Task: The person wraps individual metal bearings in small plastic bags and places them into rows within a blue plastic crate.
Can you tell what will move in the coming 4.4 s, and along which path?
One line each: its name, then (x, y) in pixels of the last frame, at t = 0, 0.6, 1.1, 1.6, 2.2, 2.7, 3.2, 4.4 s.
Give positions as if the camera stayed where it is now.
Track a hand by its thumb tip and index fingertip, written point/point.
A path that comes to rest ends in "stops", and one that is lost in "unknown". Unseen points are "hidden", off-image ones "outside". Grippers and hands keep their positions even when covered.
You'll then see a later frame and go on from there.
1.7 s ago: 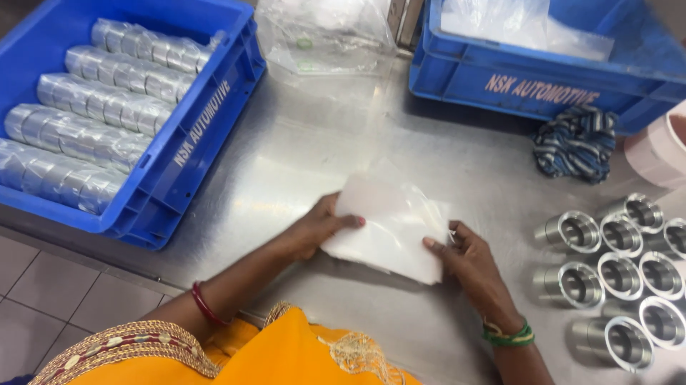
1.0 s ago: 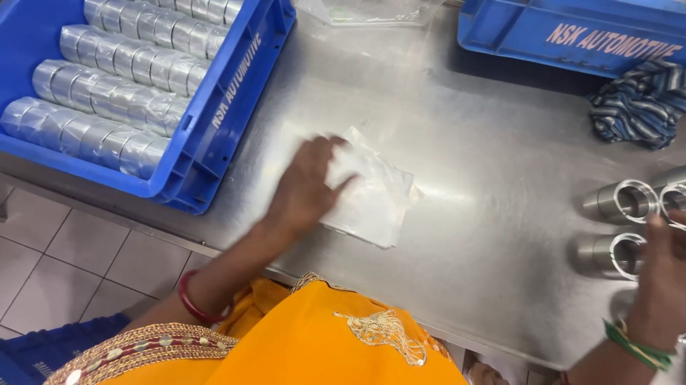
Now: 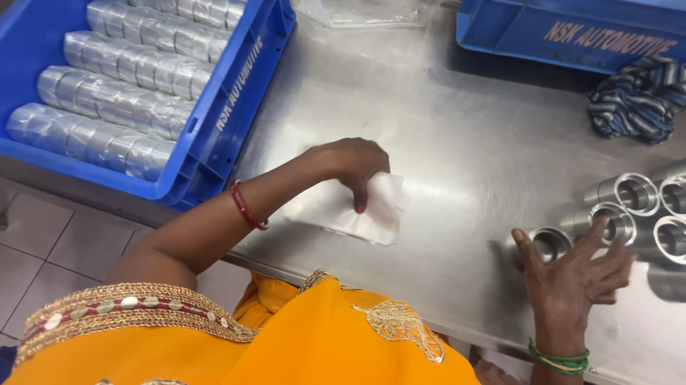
stack of clear plastic bags: (352, 205) (367, 197) (337, 180) stops
cylindrical metal bearing: (541, 247) (533, 240) (506, 234) (464, 246) (439, 248) (432, 222) (462, 247) (462, 190)
single clear plastic bag: hidden hidden hidden (365, 211) (399, 226) (410, 192) (452, 236) (458, 189)
left hand: (352, 213)/(368, 192) (338, 188)/(286, 146) (363, 235)/(358, 224) (401, 251)/(390, 242) (414, 244)/(404, 248) (411, 213)/(402, 212) (459, 229)/(452, 234) (401, 234)/(396, 219)
right hand: (510, 241)/(600, 225) (390, 206)/(393, 187) (486, 223)/(505, 195) (442, 258)/(479, 220) (428, 259)/(457, 226) (436, 213)/(448, 225) (442, 252)/(460, 227) (473, 182)/(480, 172)

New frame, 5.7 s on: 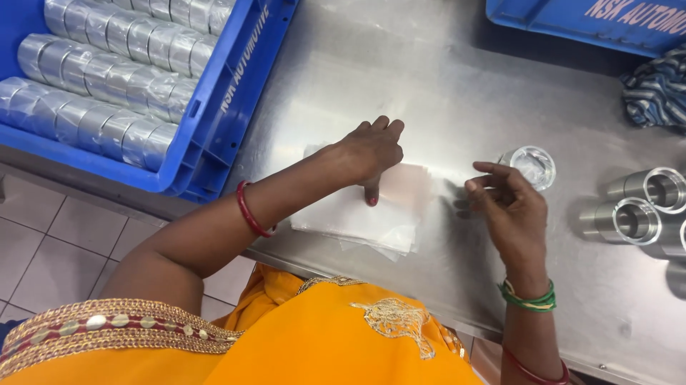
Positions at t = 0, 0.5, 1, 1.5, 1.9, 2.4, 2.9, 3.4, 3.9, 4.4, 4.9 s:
stack of clear plastic bags: (362, 203) (370, 203) (413, 141) (378, 189) (359, 196) (363, 195) (370, 205) (367, 230) (384, 232) (422, 203) (386, 196)
cylindrical metal bearing: (624, 221) (624, 221) (624, 221) (624, 221) (627, 210) (563, 220) (526, 228) (507, 231) (549, 228) (549, 228) (525, 228)
left hand: (365, 204)/(373, 169) (373, 203)/(391, 181) (415, 159)/(402, 131) (416, 231)/(415, 179) (420, 219)/(401, 217) (424, 233)/(412, 234) (426, 209)/(415, 198) (369, 235)/(374, 203) (375, 238)/(380, 204) (393, 187)/(352, 127) (419, 251)/(418, 232)
right hand: (470, 187)/(477, 168) (492, 170)/(501, 153) (458, 197)/(458, 152) (422, 193)/(425, 167) (616, 195)/(674, 179) (508, 230)/(592, 203) (481, 228)/(524, 197) (469, 221)/(486, 207) (478, 222)/(499, 200) (441, 204)/(442, 182) (498, 245)/(524, 198)

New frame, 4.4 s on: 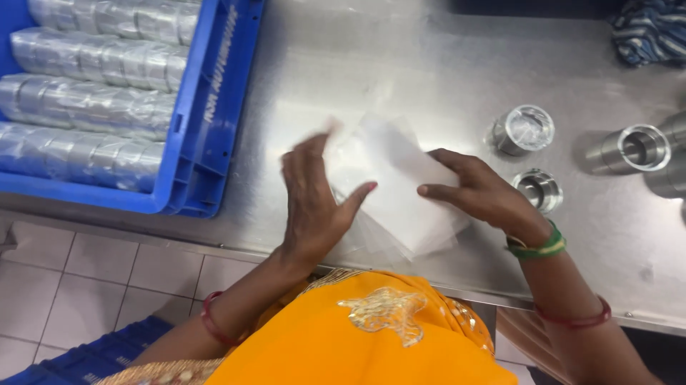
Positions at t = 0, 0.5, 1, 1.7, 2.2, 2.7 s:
stack of clear plastic bags: (397, 190) (361, 188) (372, 190) stops
cylindrical metal bearing: (534, 192) (506, 199) (508, 197) (526, 224) (468, 235) (502, 236)
single clear plastic bag: hidden hidden (429, 229) (430, 224) (429, 236) (473, 226)
left hand: (365, 179)/(310, 124) (405, 237)/(403, 218) (414, 248)/(411, 230) (429, 241)/(415, 234) (438, 226)/(435, 229) (469, 213)/(455, 206)
right hand: (419, 188)/(420, 164) (483, 220)/(503, 169) (472, 209)/(515, 163) (514, 224)/(537, 197) (462, 236)/(478, 207) (474, 226)/(485, 208)

